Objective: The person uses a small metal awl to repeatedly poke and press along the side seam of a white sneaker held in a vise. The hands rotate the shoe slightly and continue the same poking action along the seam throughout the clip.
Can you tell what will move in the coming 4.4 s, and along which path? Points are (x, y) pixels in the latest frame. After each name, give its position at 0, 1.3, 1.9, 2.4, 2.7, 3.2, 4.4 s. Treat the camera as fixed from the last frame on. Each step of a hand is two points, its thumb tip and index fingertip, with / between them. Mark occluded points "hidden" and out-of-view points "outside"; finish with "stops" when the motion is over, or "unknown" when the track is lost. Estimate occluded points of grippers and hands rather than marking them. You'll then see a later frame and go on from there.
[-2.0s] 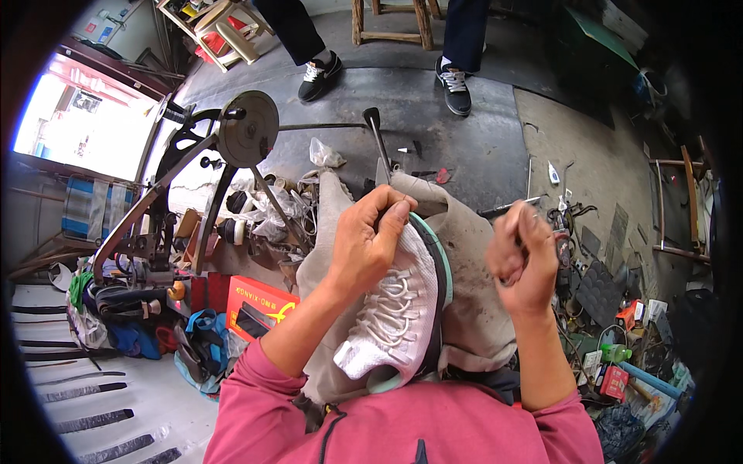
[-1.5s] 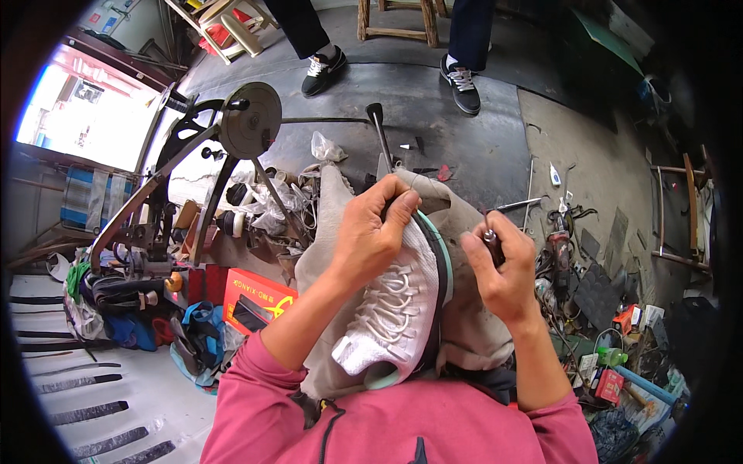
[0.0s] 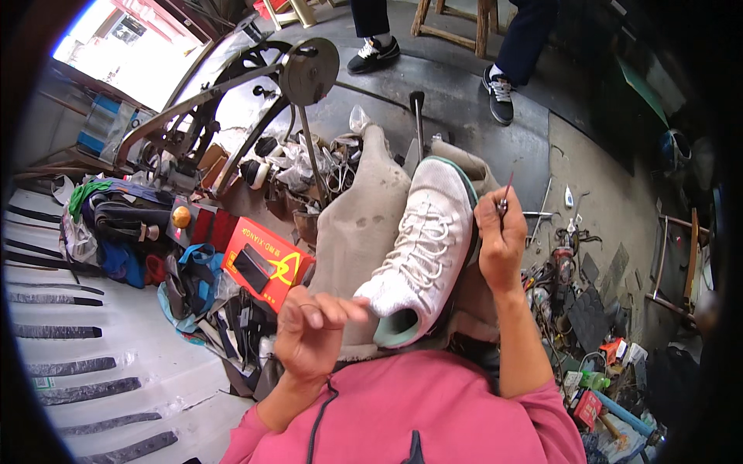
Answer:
small metal awl: (503, 205) (495, 230) (501, 235) (500, 221) (508, 212) (511, 209) (477, 266)
left hand: (282, 304)/(312, 325) (287, 297)/(311, 317) (310, 322)/(315, 344) (281, 294)/(292, 315) (278, 249)/(273, 236) (368, 336)/(379, 330) (426, 289)/(437, 259)
right hand: (485, 197)/(485, 208) (474, 218)/(482, 225) (478, 222)/(486, 232) (483, 213)/(484, 219) (491, 204)/(488, 215) (492, 200)/(489, 213) (468, 267)/(474, 226)

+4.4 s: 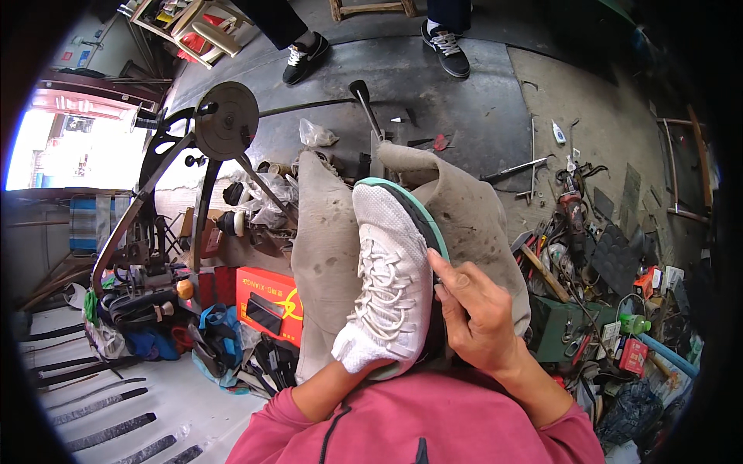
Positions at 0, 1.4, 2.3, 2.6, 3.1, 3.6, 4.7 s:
white sneaker with green and black sole: (394, 278) (391, 280) (411, 265) (404, 268) (394, 275) (393, 278) (411, 281)
small metal awl: (450, 290) hidden (457, 246) (460, 258) (466, 265) (463, 264) (457, 222)
left hand: (414, 309)/(419, 273) (411, 314)/(415, 275) (429, 304)/(433, 267) (412, 308)/(409, 267) (418, 314)/(423, 275) (410, 316)/(414, 285) (424, 323)/(439, 289)
right hand: (443, 290)/(433, 249) (442, 279)/(420, 235) (431, 272)/(445, 215) (450, 266)/(447, 225) (466, 273)/(448, 236) (467, 272)/(444, 238) (459, 225)/(428, 219)

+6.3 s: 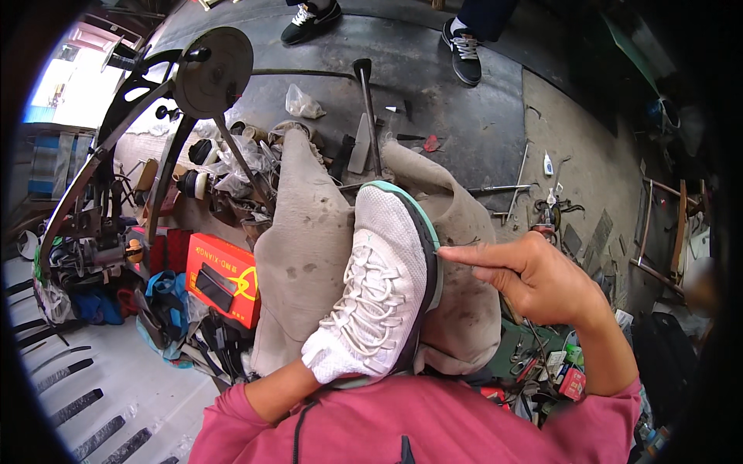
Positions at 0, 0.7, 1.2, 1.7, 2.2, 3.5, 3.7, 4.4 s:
white sneaker with green and black sole: (383, 285) (391, 287) (387, 288) (394, 287) (386, 295) (397, 300) (397, 297) (388, 295)
small metal awl: (469, 261) (461, 255) (479, 257) (475, 247) (487, 269) (482, 273) (476, 271) (480, 263)
left hand: (389, 333)/(407, 302) (404, 330)/(420, 297) (383, 336)/(397, 292) (381, 348)/(401, 304) (366, 357)/(388, 318) (402, 370)/(433, 338) (404, 365)/(434, 334) (310, 340)/(303, 337)
right hand: (485, 275)/(448, 249) (465, 261)/(442, 246) (474, 268)/(460, 254) (474, 256)/(464, 247) (481, 284)/(469, 268) (469, 282)/(471, 280) (462, 279)/(473, 280) (475, 269)/(468, 263)

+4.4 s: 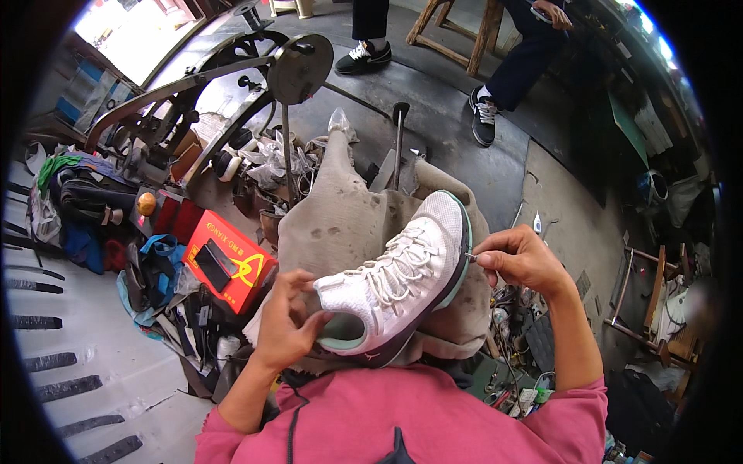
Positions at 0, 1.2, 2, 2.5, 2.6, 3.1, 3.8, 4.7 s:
white sneaker with green and black sole: (403, 278) (409, 281) (400, 277) (381, 280) (378, 277) (384, 275) (378, 272) (370, 272)
small metal awl: (482, 258) (487, 263) (469, 246) (466, 239) (468, 241) (496, 259) (454, 278) (434, 279)
left hand: (323, 309)/(317, 305) (421, 299)/(432, 283) (405, 307)/(417, 283) (390, 314)/(403, 284) (389, 315)/(402, 283) (355, 336)/(373, 315) (371, 323)/(401, 294) (374, 312)/(385, 280)
right hand: (479, 259)/(472, 260) (483, 266)/(481, 269) (462, 255)/(470, 250) (443, 257)/(470, 239) (441, 258)/(474, 240) (513, 270)/(479, 225) (448, 283)/(454, 247) (434, 286)/(438, 246)

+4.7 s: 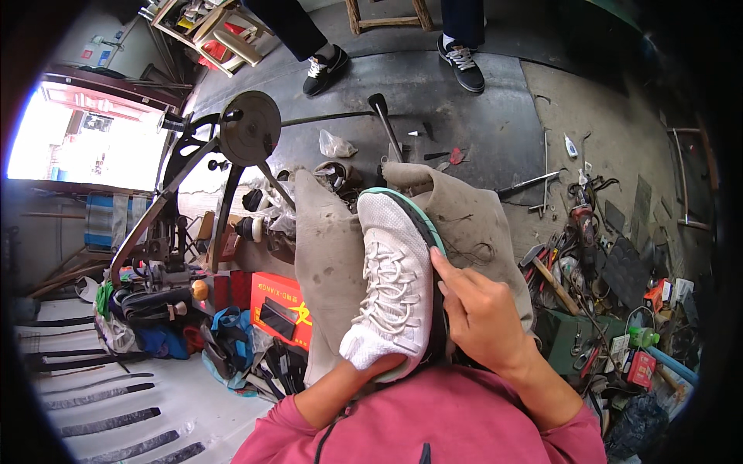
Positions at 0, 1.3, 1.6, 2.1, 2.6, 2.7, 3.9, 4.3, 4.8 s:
small metal awl: (445, 282) hidden hidden hidden (445, 217) (445, 210) (468, 217) (488, 224) (489, 279)
left hand: (414, 323)/(416, 288) (414, 318)/(416, 283) (418, 324)/(421, 288) (422, 322)/(425, 287) (416, 322)/(418, 288) (412, 325)/(416, 292) (355, 361)/(360, 355) (282, 349)/(271, 328) (434, 276)/(460, 263)
right hand: (449, 289)/(435, 246) (448, 295)/(437, 256) (445, 272)/(426, 237) (443, 271)/(422, 235) (442, 223)/(422, 202) (439, 214)/(419, 197) (429, 250)/(464, 226) (456, 244)/(477, 237) (499, 293)/(462, 277)

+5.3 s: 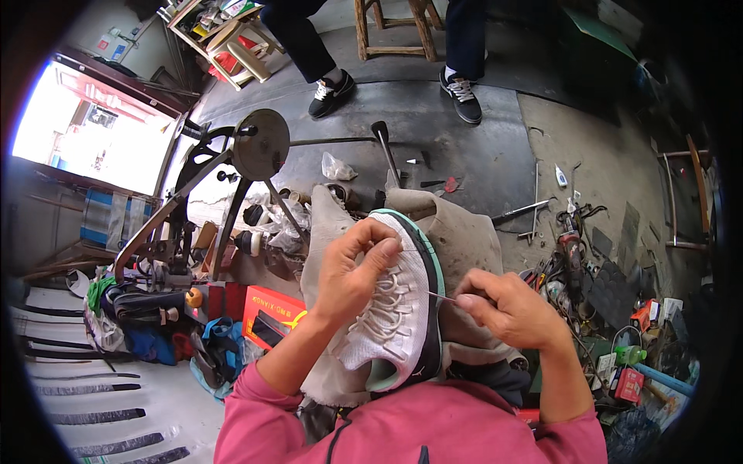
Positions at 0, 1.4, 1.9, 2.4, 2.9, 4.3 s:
small metal awl: (462, 302) (450, 254) (472, 232) (456, 278) (471, 258) (460, 284)
left hand: (396, 244)/(397, 249) (398, 223)/(399, 217) (421, 186)/(416, 185) (418, 195)/(417, 186) (343, 389)/(348, 384) (295, 379)/(315, 412)
right hand: (463, 296)/(469, 296) (428, 255)/(417, 232) (445, 226)/(446, 231) (435, 270)/(439, 273) (447, 256)/(450, 259) (438, 277)/(439, 279)

